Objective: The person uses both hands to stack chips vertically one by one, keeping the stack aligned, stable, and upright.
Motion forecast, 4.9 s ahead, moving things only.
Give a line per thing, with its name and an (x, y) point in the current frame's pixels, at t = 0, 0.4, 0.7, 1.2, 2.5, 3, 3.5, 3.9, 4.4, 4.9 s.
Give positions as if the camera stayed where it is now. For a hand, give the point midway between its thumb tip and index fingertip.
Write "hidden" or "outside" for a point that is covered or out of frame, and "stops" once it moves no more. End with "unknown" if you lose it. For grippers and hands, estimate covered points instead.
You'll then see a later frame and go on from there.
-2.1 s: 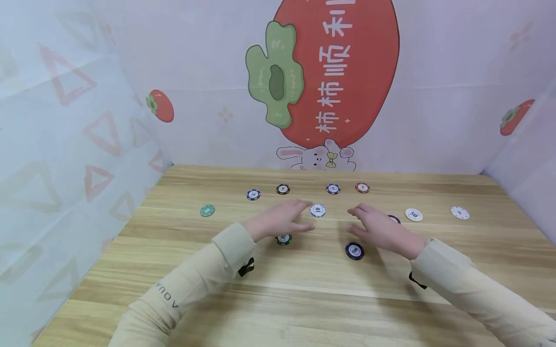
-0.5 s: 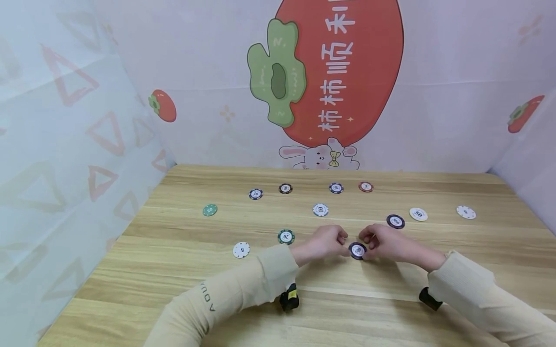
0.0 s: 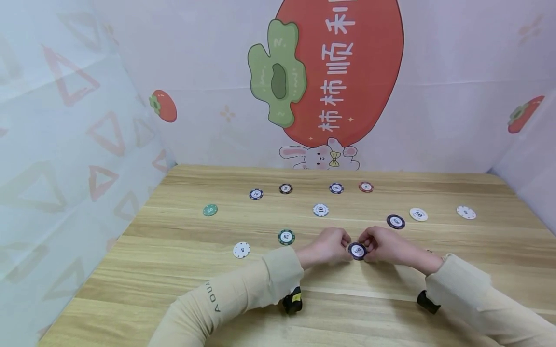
dark purple poker chip: (357, 251) (354, 253) (350, 256) (343, 264) (333, 277) stops
left hand: (348, 253) (347, 255) (344, 258) (337, 267) (327, 279) (316, 267) (303, 244) (289, 242) (283, 240) (284, 239)
right hand: (359, 253) (357, 256) (354, 260) (346, 268) (333, 280) stops

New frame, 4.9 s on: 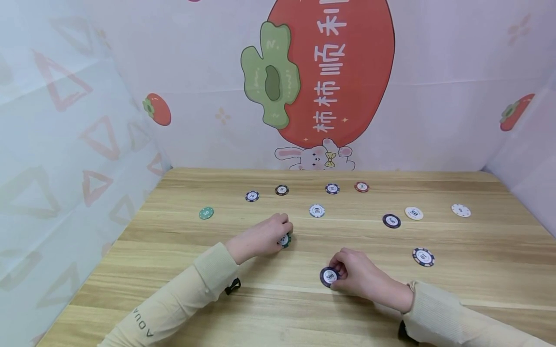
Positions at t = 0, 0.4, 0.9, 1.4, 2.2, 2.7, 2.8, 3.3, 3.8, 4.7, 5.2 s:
dark green 20 poker chip: (284, 239) (282, 241) (290, 251) (304, 261) (320, 271) (326, 274) stops
left hand: (280, 240) (281, 240) (290, 249) (301, 257) (313, 268) (317, 270) (318, 271) (319, 273) (320, 274) (295, 254) (263, 249)

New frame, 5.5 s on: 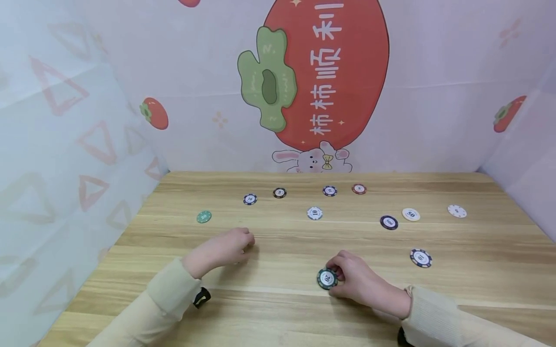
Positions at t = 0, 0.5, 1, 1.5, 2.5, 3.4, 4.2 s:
white 5 poker chip: (238, 254) (239, 254) (240, 260) (255, 266) (295, 267) (318, 274) (326, 276)
left hand: (245, 254) (234, 257) (237, 258) (253, 262) (287, 264) (309, 273) (317, 276)

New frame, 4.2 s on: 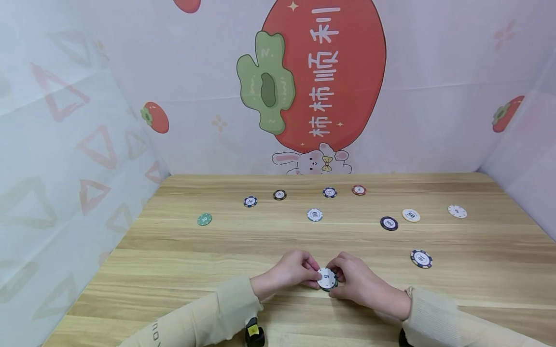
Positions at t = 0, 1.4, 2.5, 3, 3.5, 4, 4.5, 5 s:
white and blue 10 poker chip: (314, 215) (314, 215) (318, 216) (319, 219) (315, 223) (312, 233) (313, 241) (311, 255)
left hand: (317, 277) (316, 232) (318, 218) (316, 220) (313, 225) (312, 229) (313, 238) (312, 251)

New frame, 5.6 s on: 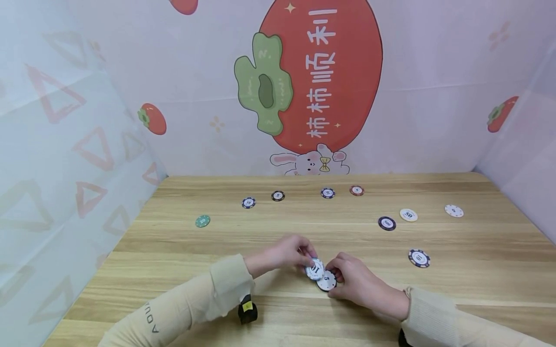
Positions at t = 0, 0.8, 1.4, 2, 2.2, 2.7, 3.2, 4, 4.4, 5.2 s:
white and blue 10 poker chip: (314, 269) (322, 276) (326, 279) stops
left hand: (311, 265) (314, 275) (317, 278) (317, 278) (317, 277) (299, 255) (265, 222) (224, 207) (211, 209) (201, 219)

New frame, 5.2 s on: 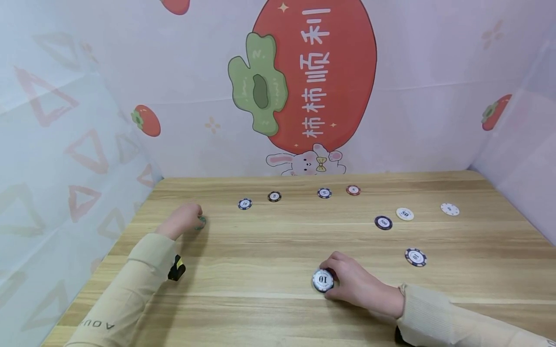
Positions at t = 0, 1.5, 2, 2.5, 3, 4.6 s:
light green poker chip: (202, 222) (203, 220) (203, 224) (206, 227) (222, 233) (270, 259)
left hand: (196, 221) (195, 220) (195, 220) (199, 225) (215, 231) (266, 259)

